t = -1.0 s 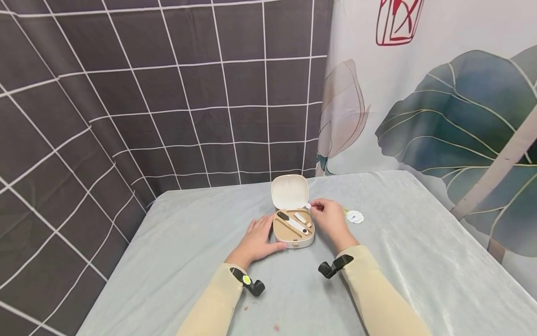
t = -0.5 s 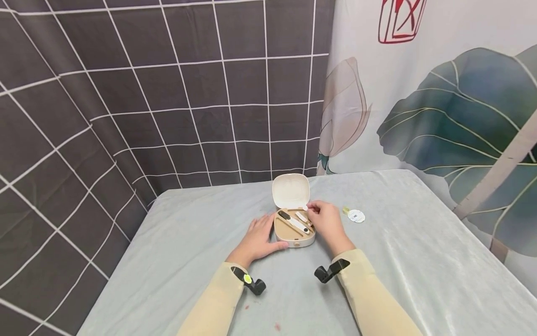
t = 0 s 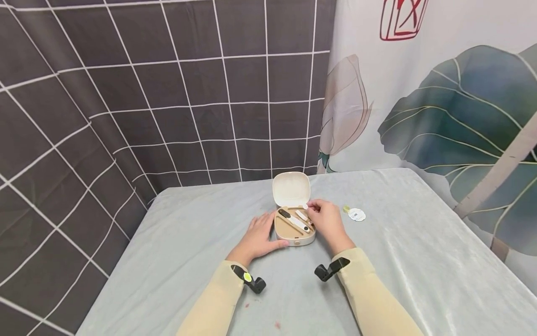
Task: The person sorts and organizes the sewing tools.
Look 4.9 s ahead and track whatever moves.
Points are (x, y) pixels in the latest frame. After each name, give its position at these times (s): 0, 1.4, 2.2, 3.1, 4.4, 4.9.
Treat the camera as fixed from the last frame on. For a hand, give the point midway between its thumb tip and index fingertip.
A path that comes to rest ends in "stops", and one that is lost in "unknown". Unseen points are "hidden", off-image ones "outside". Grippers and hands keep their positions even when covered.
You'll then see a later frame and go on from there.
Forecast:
round white tape measure: (357, 215) hidden (356, 212) (357, 214) (355, 206) (343, 205)
right hand: (312, 209) (343, 198) (360, 205) (361, 210) (360, 201) (346, 199)

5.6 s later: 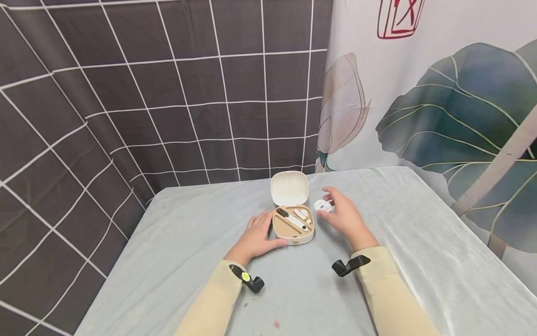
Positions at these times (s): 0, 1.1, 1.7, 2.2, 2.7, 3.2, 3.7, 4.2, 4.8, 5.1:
round white tape measure: (323, 205) (302, 215) (294, 220) (289, 223) (286, 224) (285, 226) stops
right hand: (325, 200) (302, 210) (293, 216) (289, 220) (285, 222) (284, 222) (289, 217) (287, 219) (289, 217) (300, 208)

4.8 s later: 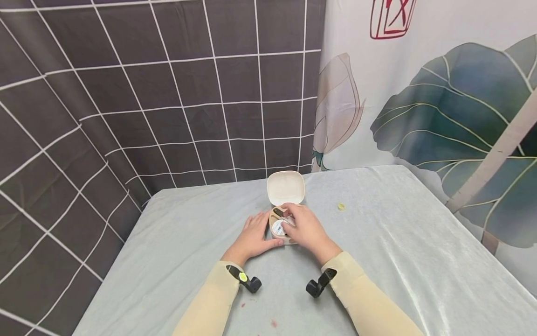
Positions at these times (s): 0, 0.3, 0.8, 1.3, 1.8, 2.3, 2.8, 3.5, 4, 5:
small gold thimble ring: (341, 206) (341, 206) (341, 206) (341, 206) (342, 205) (342, 204) (342, 206) (341, 206) (337, 205) (317, 207)
right hand: (285, 217) (296, 208) (323, 197) (339, 199) (343, 199) (346, 201) (346, 202) (346, 202) (343, 201) (319, 201)

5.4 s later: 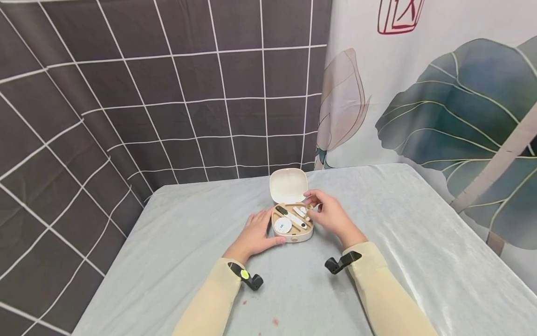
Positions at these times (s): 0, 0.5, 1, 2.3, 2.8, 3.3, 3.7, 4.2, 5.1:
small gold thimble ring: (309, 207) (302, 215) (297, 223) (295, 226) stops
right hand: (311, 205) (303, 213) (296, 220) (295, 225) (294, 227) (293, 228) (296, 224) stops

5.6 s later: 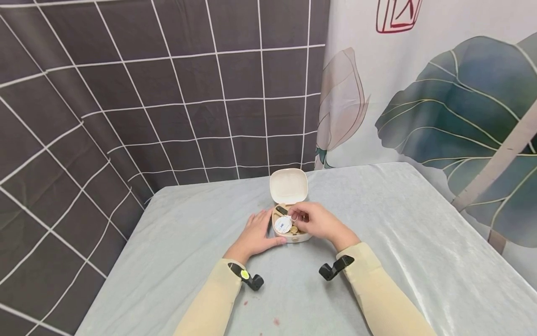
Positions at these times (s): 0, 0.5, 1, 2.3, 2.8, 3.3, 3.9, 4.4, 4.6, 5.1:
left hand: (284, 223) (277, 214) (270, 202) (281, 173) (280, 173) (277, 181) (279, 189) (281, 198) (280, 202) (281, 208)
right hand: (297, 221) (313, 199) (320, 186) (301, 172) (302, 172) (303, 177) (302, 186) (302, 193) (303, 197) (305, 203)

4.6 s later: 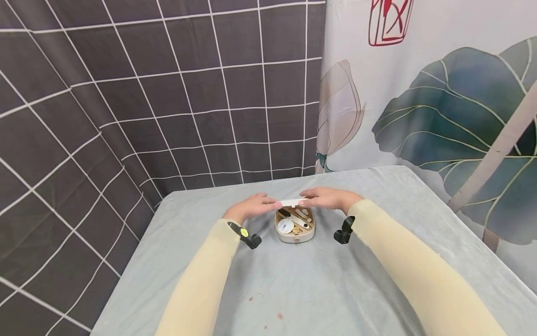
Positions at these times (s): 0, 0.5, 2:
left hand: (282, 204) (283, 209) (285, 219)
right hand: (303, 199) (305, 204) (306, 219)

